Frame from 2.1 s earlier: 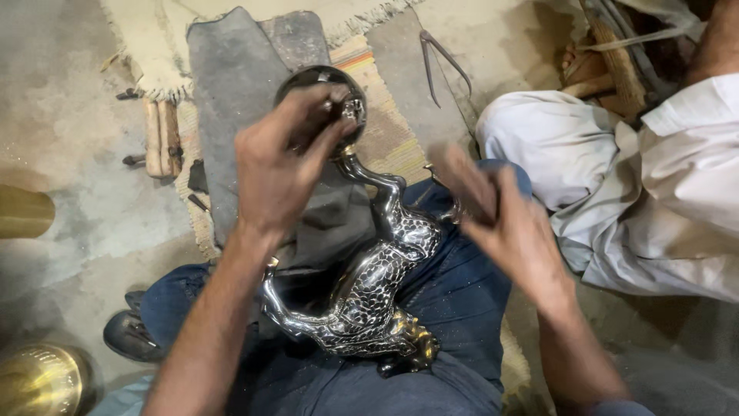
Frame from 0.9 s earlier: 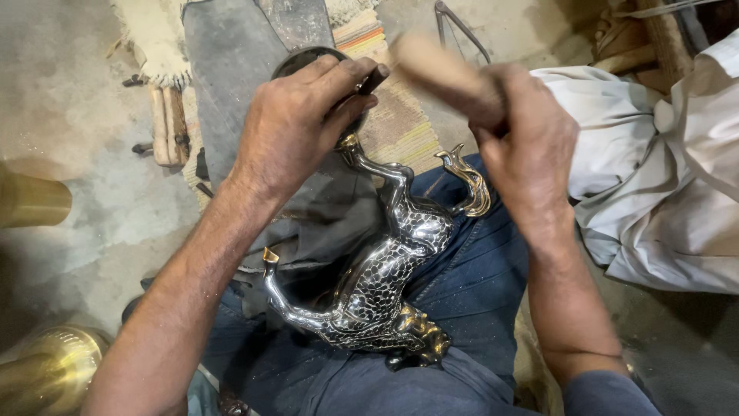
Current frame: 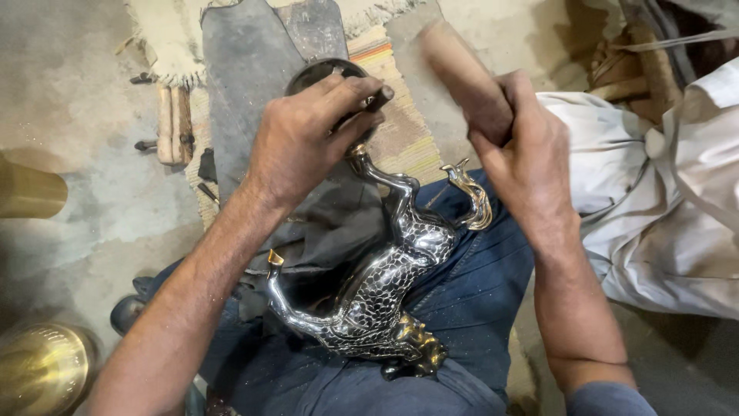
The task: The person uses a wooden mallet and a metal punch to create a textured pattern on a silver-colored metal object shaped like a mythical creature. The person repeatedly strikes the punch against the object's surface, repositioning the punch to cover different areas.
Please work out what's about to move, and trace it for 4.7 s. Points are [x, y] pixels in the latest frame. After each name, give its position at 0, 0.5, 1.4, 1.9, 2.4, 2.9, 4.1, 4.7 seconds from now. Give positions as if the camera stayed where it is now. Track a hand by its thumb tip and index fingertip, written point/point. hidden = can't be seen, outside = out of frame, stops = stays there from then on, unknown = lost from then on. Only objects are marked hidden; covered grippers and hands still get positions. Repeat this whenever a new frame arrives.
wooden mallet stick: [471, 83] [478, 70] [439, 85] [437, 80] [438, 78] [430, 69] [416, 71] [405, 72]
small metal punch: [376, 99] [372, 92] [357, 102] [349, 107] hidden hidden hidden hidden
left hand: [377, 116]/[371, 87] [372, 115]/[375, 77] [356, 126]/[351, 90] [344, 127]/[338, 93] [338, 128]/[327, 100] [333, 128]/[321, 101] [330, 136]/[318, 106] [325, 137]/[309, 109]
right hand: [470, 124]/[492, 84] [478, 103]/[496, 58] [469, 80]/[469, 44] [471, 80]/[464, 57] [441, 65]/[444, 46] [445, 54]/[439, 31] [437, 45]/[425, 33] [439, 72]/[416, 44]

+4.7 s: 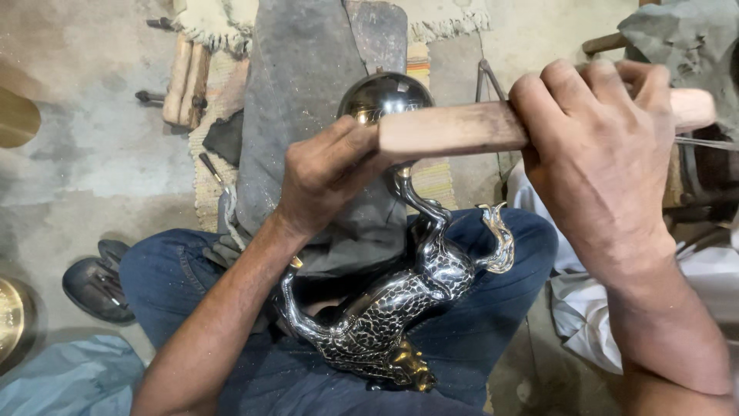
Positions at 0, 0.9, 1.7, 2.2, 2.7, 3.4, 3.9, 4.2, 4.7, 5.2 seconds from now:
engraved metal horse statue on a ball: [402, 295] [402, 295] [402, 295] [402, 295] [402, 295] [397, 291] [404, 297] [401, 334] [357, 346] [353, 343]
wooden mallet stick: [508, 125] [494, 122] [481, 120] [458, 109] [471, 123] [454, 203] [467, 198] [474, 212] [396, 253] [449, 220]
left hand: [395, 159]/[391, 129] [385, 160]/[382, 133] [371, 158]/[368, 130] [363, 152]/[365, 137] [358, 157]/[357, 143] [256, 327]/[261, 317] [257, 373]/[266, 350] outside/[269, 413] outside [267, 293]/[261, 263]
right hand: [539, 133]/[537, 105] [509, 114]/[520, 91] [505, 108]/[511, 103] [523, 111]/[518, 110] [506, 113]/[510, 107] [435, 231]/[456, 215] [435, 218]/[443, 209] [438, 240]/[434, 235] [371, 269]/[363, 260] [421, 253]/[440, 224]

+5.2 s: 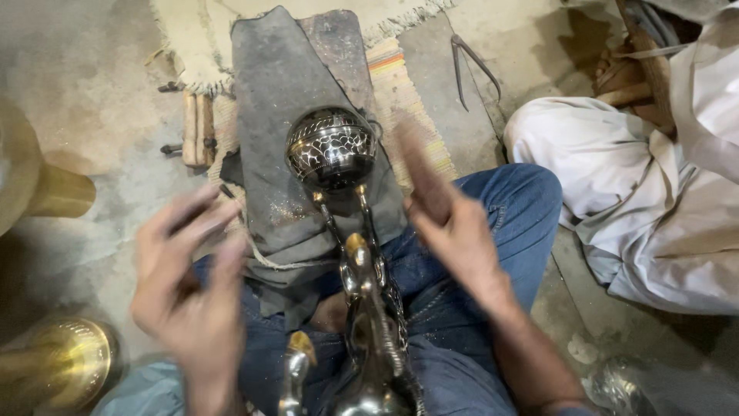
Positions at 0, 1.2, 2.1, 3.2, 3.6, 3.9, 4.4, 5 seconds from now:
wooden mallet stick: [427, 176] [445, 111] [464, 125] [476, 113] [453, 117] [471, 96] [443, 120] [440, 119]
small metal punch: hidden [422, 128] [426, 127] [414, 126] [415, 123] [412, 120] [405, 122] [398, 123]
left hand: [241, 235]/[230, 212] [418, 146]/[417, 121] [424, 144]/[422, 124] [411, 143]/[407, 122] [413, 141]/[408, 118] [411, 138]/[405, 115] [407, 138]/[405, 112] [400, 138]/[398, 112]
right hand: [407, 210]/[422, 182] [431, 139]/[446, 107] [443, 117]/[462, 102] [440, 127]/[460, 102] [443, 127]/[460, 108] [443, 134]/[458, 111] [454, 140]/[464, 119] [461, 138]/[469, 112]

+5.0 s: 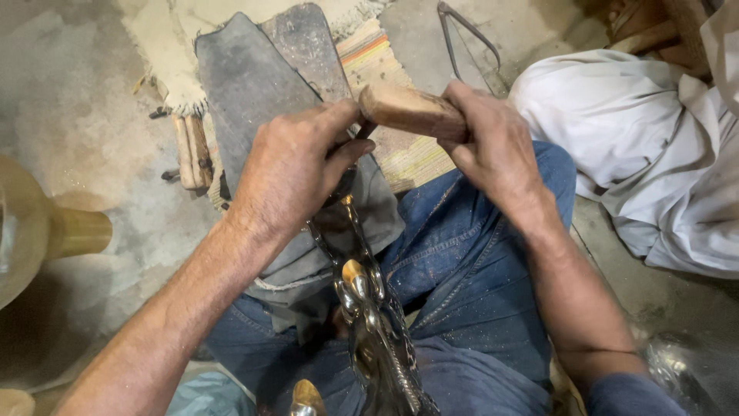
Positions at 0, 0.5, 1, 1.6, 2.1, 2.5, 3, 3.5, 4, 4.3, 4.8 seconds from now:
wooden mallet stick: [418, 113] [441, 96] [409, 107] [408, 108] [413, 90] [408, 92] [389, 92] [397, 78] [385, 105] [399, 71] [377, 105]
small metal punch: [364, 131] [360, 124] [349, 130] [343, 130] [341, 125] [335, 126] [326, 128] [323, 128] [306, 140] [317, 130] [300, 143]
left hand: [368, 148]/[363, 118] [360, 146]/[358, 115] [357, 147]/[350, 113] [350, 145]/[342, 118] [343, 149]/[337, 123] [336, 150]/[331, 121] [331, 151]/[324, 125] [329, 151]/[320, 123] [324, 154]/[315, 122] [322, 155]/[318, 123] [310, 151]/[301, 122]
right hand: [445, 130]/[449, 100] [442, 130]/[449, 103] [442, 129]/[447, 83] [446, 123]/[448, 90] [435, 119]/[439, 91] [434, 118]/[440, 88] [426, 106]/[433, 81] [426, 109]/[426, 75] [423, 111]/[425, 82] [423, 110]/[424, 84] [410, 106]/[413, 79]

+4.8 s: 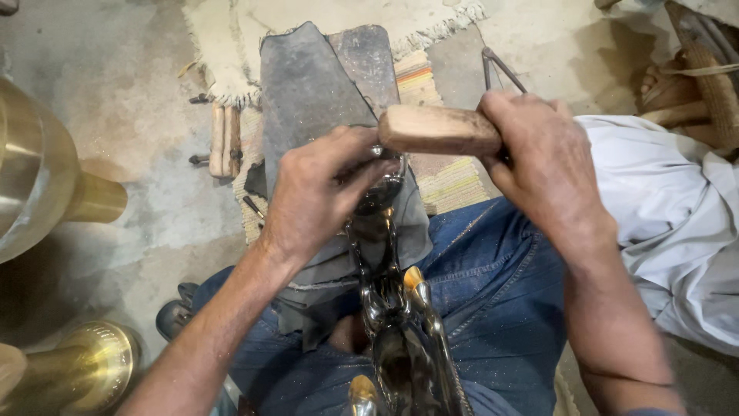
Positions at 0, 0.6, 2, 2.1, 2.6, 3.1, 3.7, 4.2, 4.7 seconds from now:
engraved metal horse statue on a ball: [397, 321] [399, 340] [482, 330] [482, 328] [489, 323] [477, 312] stops
wooden mallet stick: [448, 132] [436, 134] [620, 257] [620, 230] [582, 211] [531, 118] [450, 82] [455, 64] [481, 88]
small metal punch: [379, 154] hidden [293, 239] [301, 231] [339, 195] [380, 148] [387, 144] [392, 148] [387, 154]
left hand: [385, 163]/[384, 134] outside/[305, 411] [306, 253]/[290, 231] [314, 246]/[297, 223] [363, 204]/[345, 176] [393, 165]/[374, 139] [400, 161]/[378, 130] [404, 162]/[376, 133] [398, 164]/[377, 136]
right hand: [478, 138]/[489, 114] [421, 150]/[439, 127] [594, 288]/[592, 240] [598, 275]/[588, 228] [566, 250]/[555, 232] [541, 151]/[547, 105] [480, 104]/[469, 48] [493, 76]/[493, 23] [494, 91]/[503, 44]

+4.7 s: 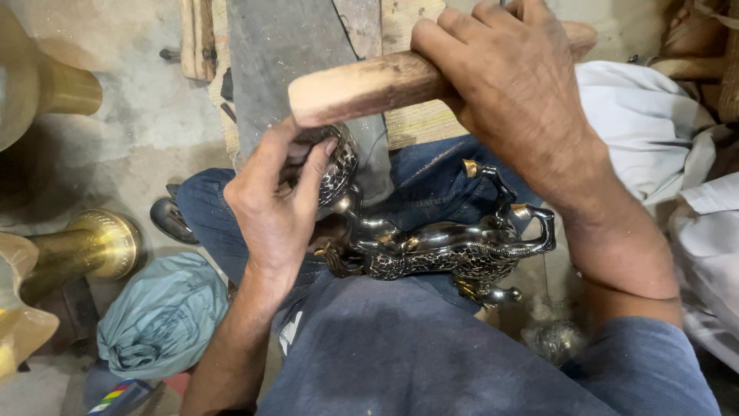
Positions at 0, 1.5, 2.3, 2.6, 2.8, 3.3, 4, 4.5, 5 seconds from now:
wooden mallet stick: [410, 79] [378, 59] [372, 55] [386, 86] [387, 87] [367, 83] [358, 67] [375, 96] [385, 84]
small metal punch: [314, 136] [310, 135] [305, 135] [305, 142] [303, 145] [304, 141] [298, 140] [288, 150] [173, 130]
left hand: [326, 145]/[302, 120] [324, 149]/[300, 122] [320, 148]/[297, 123] [320, 149]/[300, 125] [317, 151]/[300, 128] [318, 153]/[297, 132] [314, 156]/[297, 127] [300, 159]/[286, 128] [196, 105]/[180, 97]
right hand: [427, 79]/[431, 40] [410, 88]/[422, 52] [410, 91]/[415, 49] [414, 89]/[414, 53] [416, 82]/[415, 51] [409, 86]/[409, 61] [405, 95]/[407, 61] [418, 100]/[404, 62] [410, 97]/[417, 60]

